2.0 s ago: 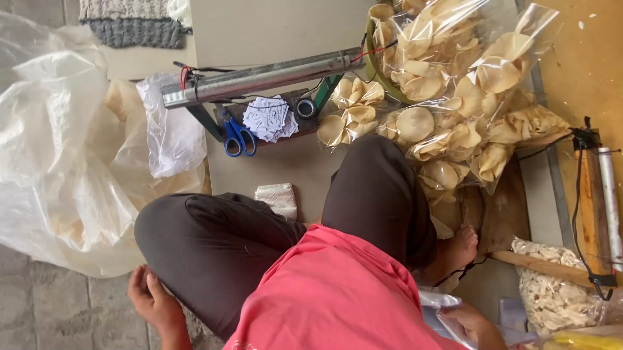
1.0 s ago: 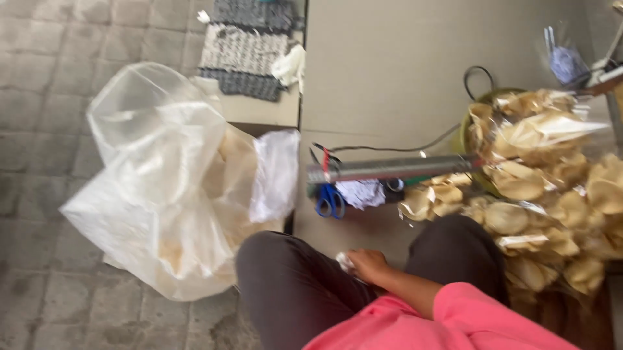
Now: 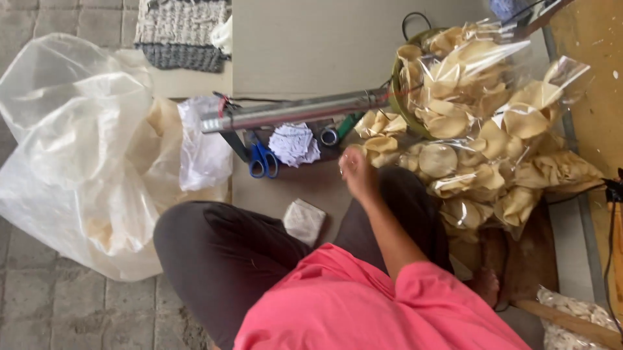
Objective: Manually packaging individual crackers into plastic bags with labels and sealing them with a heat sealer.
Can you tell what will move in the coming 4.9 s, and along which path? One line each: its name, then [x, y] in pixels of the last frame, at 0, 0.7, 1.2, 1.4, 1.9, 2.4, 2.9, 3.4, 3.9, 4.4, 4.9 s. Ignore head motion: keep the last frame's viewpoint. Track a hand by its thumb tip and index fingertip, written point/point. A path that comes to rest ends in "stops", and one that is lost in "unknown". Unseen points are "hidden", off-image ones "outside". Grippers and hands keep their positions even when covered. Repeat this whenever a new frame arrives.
metal heat sealer with green frame: [295, 111] [348, 118] [314, 117] [311, 117] [319, 118] stops
clear bag of crackers: hidden hidden hidden [494, 106] [366, 209] [306, 226] [308, 223] [319, 209] [325, 203] [334, 194] [331, 187]
printed paper label: hidden hidden hidden hidden hidden [322, 151] [331, 160] [331, 151] [324, 189] [334, 180] [335, 193]
left hand: [179, 322]/[186, 318] [275, 191]/[266, 183] [300, 169]/[264, 151] [294, 170]/[259, 160] [368, 233]/[364, 189] [317, 238]/[289, 205] [316, 230]/[289, 200] [329, 214]/[310, 192] [314, 205]/[296, 174] [345, 218]/[299, 162] [333, 205]/[302, 157]
right hand: [339, 163]/[342, 157] [395, 130]/[404, 132] [462, 108]/[484, 85] [475, 88]/[485, 79] [388, 203]/[384, 207] [320, 149]/[314, 149] [331, 155]/[336, 144] [332, 162]/[330, 160] [353, 152]/[343, 146] [353, 166]/[349, 165] [342, 188]/[348, 182]

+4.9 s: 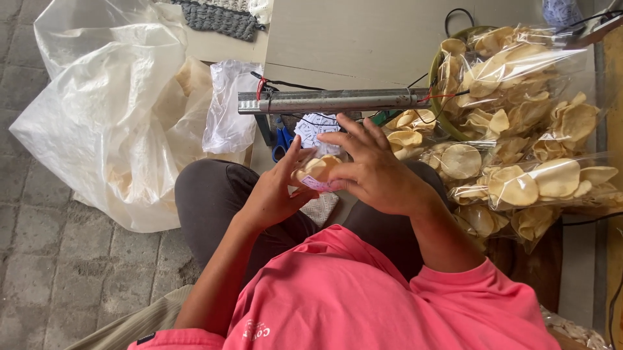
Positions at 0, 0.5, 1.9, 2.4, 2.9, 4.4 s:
clear bag of crackers: [318, 175] [317, 174] [327, 169] [328, 152] [329, 148] [321, 171]
printed paper label: [320, 183] [316, 181] [326, 176] [323, 148] [324, 144] [322, 187]
left hand: [315, 193]/[297, 134] [317, 200]/[287, 132] [309, 158]/[308, 159] [295, 118]/[297, 119] [294, 115]/[295, 114] [334, 192]/[302, 137]
right hand: [327, 180]/[336, 175] [340, 167]/[336, 155] [352, 146]/[356, 148] [366, 111]/[367, 117] [368, 109]/[367, 113] [320, 206]/[337, 158]

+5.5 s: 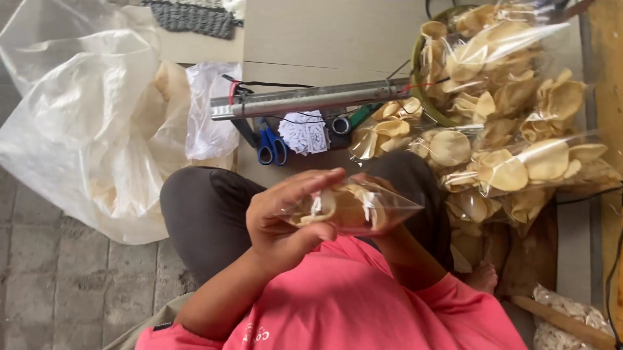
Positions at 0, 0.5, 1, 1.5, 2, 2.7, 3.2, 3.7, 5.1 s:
clear bag of crackers: [343, 207] [341, 180] hidden hidden hidden hidden hidden hidden hidden
clear bag of crackers: [381, 137] [381, 137] [381, 137] [381, 130] [314, 200] [274, 190] [290, 178] [303, 182] [304, 146]
printed paper label: hidden hidden hidden hidden hidden [322, 134] [317, 142] [308, 186] [307, 165]
left hand: [340, 247]/[322, 181] [190, 222]/[160, 138] [185, 195]/[151, 150] [241, 185]/[227, 149] [309, 232]/[308, 194] [271, 200]/[263, 172] [304, 201]/[290, 166] [308, 201]/[297, 152] [285, 161]/[293, 157]
right hand: [332, 203]/[351, 178] [388, 181]/[378, 160] [446, 114]/[462, 105] [406, 130]/[407, 128] [347, 167]/[340, 158] [323, 138]/[331, 129] [327, 147]/[332, 145] [327, 166]/[323, 159] [336, 151]/[336, 149]

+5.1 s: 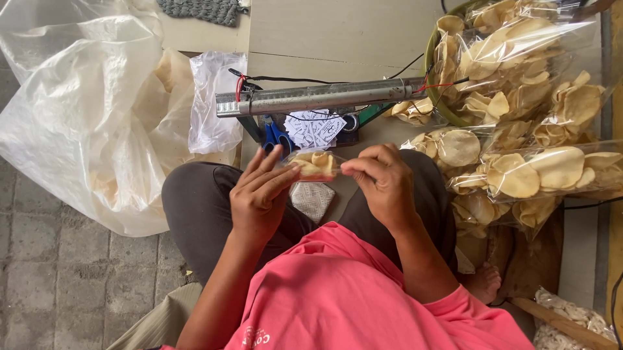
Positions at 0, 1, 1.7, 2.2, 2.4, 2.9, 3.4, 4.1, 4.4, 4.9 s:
clear bag of crackers: [313, 165] [326, 155] [325, 152] [331, 159] [309, 173] hidden hidden hidden hidden hidden
printed paper label: [313, 178] [325, 147] [324, 144] [320, 177] [305, 191] hidden hidden hidden hidden hidden
clear bag of crackers: [575, 106] [575, 106] [575, 106] [575, 106] [575, 106] [575, 106] [555, 119] [304, 206] [304, 216] [314, 205]
printed paper label: hidden hidden hidden hidden hidden hidden hidden hidden [322, 139] [348, 149]
left hand: [291, 173]/[300, 170] [289, 116]/[291, 118] [289, 113]/[291, 115] [317, 158]/[312, 159] [274, 177]/[275, 173] [214, 204]/[207, 155] [249, 198]/[238, 161] [298, 221]/[288, 175] [296, 242]/[288, 171] [309, 224]/[315, 176]
right hand: [344, 164]/[344, 163] [367, 108]/[367, 112] [367, 106]/[366, 110] [330, 156]/[339, 140] [367, 147]/[364, 147] [622, 64]/outside [571, 79]/[579, 87] [336, 150]/[332, 152] [332, 132]/[324, 129] [359, 146]/[346, 152]

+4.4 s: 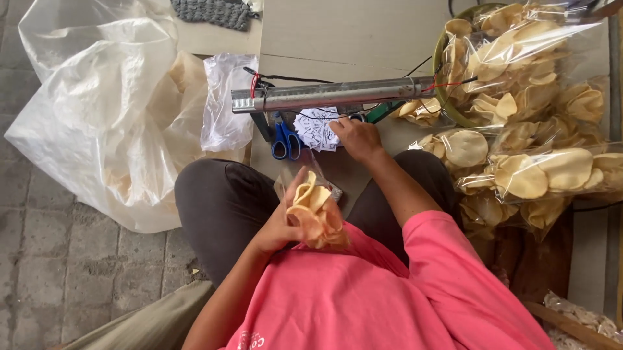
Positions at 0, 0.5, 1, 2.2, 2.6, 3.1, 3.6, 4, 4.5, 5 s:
clear bag of crackers: [313, 209] [324, 198] [314, 200] [322, 185] [334, 183] [341, 191] [343, 183] [336, 162] [332, 169] [334, 154]
printed paper label: [331, 134] [361, 140] [337, 184] [322, 196] [339, 212] [335, 214] [342, 201] [334, 177] [329, 162] [331, 145]
left hand: [306, 233]/[299, 164] [320, 214]/[326, 169] [311, 205]/[319, 168] [310, 182]/[323, 153] [319, 196]/[324, 171] [315, 196]/[315, 188] [305, 177]/[306, 181] [317, 167]/[317, 157] [300, 137]/[299, 139] [295, 119]/[297, 119]
right hand: [342, 128]/[333, 125] [372, 137]/[358, 143] [356, 184]/[349, 197] [344, 163]/[343, 156] [354, 181]/[351, 178] [390, 176]/[391, 175] [398, 164]/[388, 168] [364, 155]/[363, 142] [366, 132]/[367, 136] [373, 110]/[371, 115]

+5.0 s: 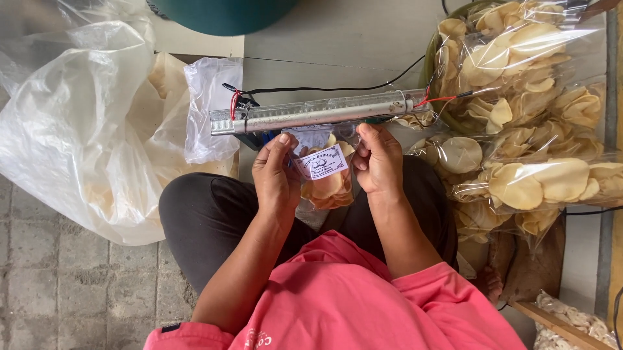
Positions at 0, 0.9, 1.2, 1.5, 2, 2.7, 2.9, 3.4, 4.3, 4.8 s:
clear bag of crackers: [324, 173] [327, 169] [321, 196] [306, 222] hidden hidden hidden hidden hidden hidden
printed paper label: [322, 162] [325, 162] [321, 217] [302, 228] hidden hidden hidden hidden hidden hidden
clear bag of crackers: hidden hidden hidden hidden hidden [556, 142] [384, 264] [318, 227] [313, 213] [320, 220]
left hand: [284, 136]/[286, 136] [285, 138]/[288, 138] [316, 208]/[309, 204] [249, 207]/[255, 207] [104, 259]/[98, 211] [254, 246]/[256, 220] [333, 296]/[323, 200] [299, 228]/[306, 184] [308, 215]/[303, 208] [297, 220]/[289, 212]
right hand: [364, 125]/[362, 129] [371, 126]/[368, 129] [314, 198]/[316, 195] [346, 241]/[344, 180] outside [601, 165]/[608, 171] [436, 251]/[435, 249] [341, 217]/[351, 186] [328, 218]/[331, 219] [367, 212]/[365, 209]

